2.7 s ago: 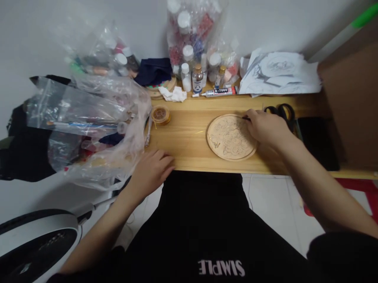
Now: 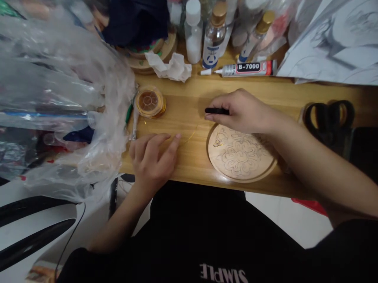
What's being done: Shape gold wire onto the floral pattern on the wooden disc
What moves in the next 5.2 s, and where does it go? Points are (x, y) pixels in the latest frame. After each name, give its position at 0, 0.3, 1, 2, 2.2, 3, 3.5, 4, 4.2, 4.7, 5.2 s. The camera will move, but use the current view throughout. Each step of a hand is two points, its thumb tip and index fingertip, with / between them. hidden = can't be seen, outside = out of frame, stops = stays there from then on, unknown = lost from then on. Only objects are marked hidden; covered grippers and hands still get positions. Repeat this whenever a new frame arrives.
black tweezers: (219, 112) (216, 115) (212, 120) (210, 123) (209, 124) (210, 124) (210, 123) (212, 122) (212, 122) (213, 121) (293, 108)
strand of gold wire: (193, 135) (193, 135) (194, 133) (194, 133) (194, 133) (196, 133) (196, 132) (196, 130) (195, 130) (196, 131) (203, 133)
left hand: (170, 149)/(180, 137) (204, 167)/(213, 159) (221, 162)/(220, 145) (218, 161)/(219, 145) (219, 161)/(219, 145) (221, 159)/(219, 141) (221, 157)/(218, 141) (220, 156)/(217, 140) (220, 155)/(216, 139) (224, 161)/(220, 142) (228, 166)/(222, 142)
right hand: (206, 116)/(211, 121) (206, 116)/(206, 119) (215, 120)/(212, 119) (216, 119)/(213, 118) (218, 119)/(212, 119) (217, 118)/(212, 118) (218, 118)/(212, 117) (213, 118)/(213, 116) (214, 118)/(214, 116) (214, 119)/(215, 116) (249, 94)/(256, 114)

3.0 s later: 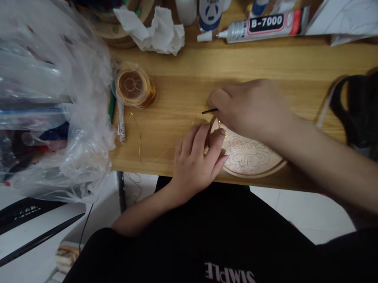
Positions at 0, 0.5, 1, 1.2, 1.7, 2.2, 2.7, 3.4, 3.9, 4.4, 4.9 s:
black tweezers: (211, 111) (211, 109) (213, 108) (214, 108) (215, 107) (351, 80) (265, 121) (256, 110) (254, 109) (251, 112) (252, 119)
strand of gold wire: (194, 123) (194, 121) (193, 119) (193, 119) (194, 120) (202, 123) (202, 123) (204, 127) (203, 127) (199, 128) (199, 130)
left hand: (225, 153)/(222, 132) (225, 152)/(221, 132) (224, 150)/(220, 130) (223, 149)/(219, 129) (229, 156)/(224, 133) (233, 161)/(226, 133) (237, 166)/(226, 133) (238, 165)/(226, 133) (237, 163)/(226, 132) stops
right hand: (220, 103)/(214, 102) (221, 103)/(214, 102) (215, 103)/(215, 100) (216, 103)/(216, 100) (216, 105)/(217, 100) (271, 62)/(278, 95) (239, 137)/(226, 127) (244, 129)/(220, 125) (243, 129)/(218, 122) (240, 126)/(217, 124) (235, 133)/(218, 126)

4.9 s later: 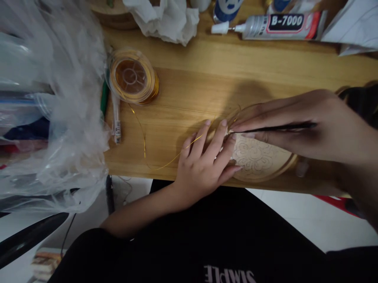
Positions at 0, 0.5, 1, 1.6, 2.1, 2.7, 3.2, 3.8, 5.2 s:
black tweezers: (275, 128) (274, 125) (273, 126) (271, 138) (270, 139) (276, 131) (281, 122) (277, 124) (284, 131)
strand of gold wire: (207, 134) (204, 136) (203, 135) (204, 137) (204, 138) (205, 137) (204, 137) (203, 140) (210, 143)
right hand: (251, 141)/(234, 133) (257, 135)/(236, 127) (252, 138)/(232, 126) (246, 141)/(234, 128) (248, 143)/(234, 131) (245, 136)/(237, 124) (254, 133)/(241, 121) (250, 134)/(235, 125) (252, 131)/(247, 121)

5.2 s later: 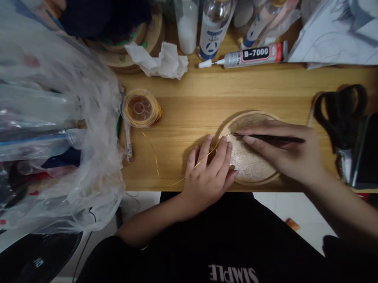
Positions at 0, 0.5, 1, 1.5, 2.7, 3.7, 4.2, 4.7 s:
black tweezers: (269, 138) (265, 142) (264, 132) (260, 149) (266, 149) (283, 118) (263, 128) (249, 135)
strand of gold wire: (210, 153) (208, 155) (206, 157) (206, 159) (208, 158) (204, 161) (206, 161) (212, 158)
right hand: (244, 140)/(238, 132) (241, 142)/(234, 136) (245, 140)/(232, 137) (241, 147)/(233, 139) (244, 144)/(241, 135) (260, 122)/(262, 136) unknown

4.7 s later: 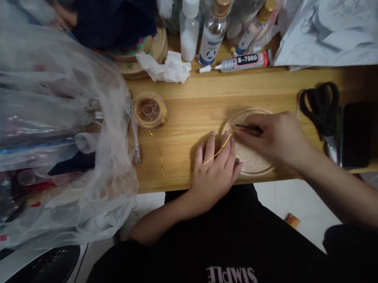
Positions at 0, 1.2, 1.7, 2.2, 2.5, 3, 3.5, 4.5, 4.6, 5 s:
black tweezers: (250, 128) (268, 119) (267, 122) (261, 144) (258, 151) (265, 138) (265, 139) (264, 141) (265, 139) (264, 133)
strand of gold wire: (217, 153) (221, 150) (222, 149) (223, 144) (226, 143) (225, 141) (224, 140) (224, 144) stops
right hand: (237, 131)/(247, 137) (248, 130)/(239, 123) (246, 129)/(238, 127) (249, 138)/(239, 134) (249, 144)/(240, 136) (250, 137)/(241, 132) (248, 138)/(242, 131) (247, 139)/(243, 130) (246, 139)/(242, 129) (247, 137)/(237, 132)

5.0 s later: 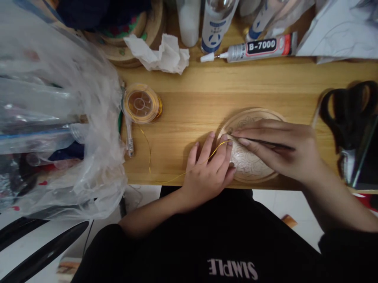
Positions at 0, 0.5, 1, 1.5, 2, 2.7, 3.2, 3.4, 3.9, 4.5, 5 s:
black tweezers: (262, 142) (263, 146) (266, 137) (260, 155) (266, 130) (262, 118) (261, 119) (262, 127) (259, 156) (257, 160) (268, 130)
strand of gold wire: (217, 148) (216, 150) (216, 150) (216, 152) (217, 149) (216, 149) (216, 149) (216, 150) (217, 151) (215, 152) (213, 155)
right hand: (244, 143)/(232, 138) (244, 144)/(233, 137) (245, 141)/(233, 135) (245, 154)/(230, 145) (245, 138)/(235, 135) (242, 134)/(232, 129) (240, 135)/(232, 130) (243, 138)/(234, 136) (246, 151)/(229, 143) (244, 152)/(229, 148) (242, 136)/(238, 133)

